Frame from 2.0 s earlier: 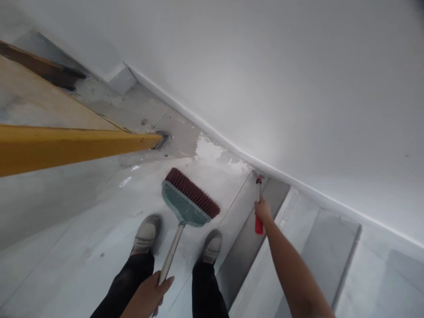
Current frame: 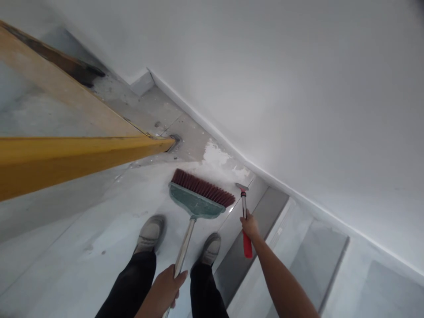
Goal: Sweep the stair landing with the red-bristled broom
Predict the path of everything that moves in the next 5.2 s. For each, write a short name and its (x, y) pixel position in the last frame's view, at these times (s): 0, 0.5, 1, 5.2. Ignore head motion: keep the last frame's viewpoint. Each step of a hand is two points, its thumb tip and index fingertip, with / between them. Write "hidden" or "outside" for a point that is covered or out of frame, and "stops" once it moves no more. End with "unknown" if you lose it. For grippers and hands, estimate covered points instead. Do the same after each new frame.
red-handled metal scraper: (246, 221) (256, 199) (246, 209) hidden
right hand: (246, 212)/(246, 205) (251, 202)/(250, 200) (244, 202)/(245, 199) unknown

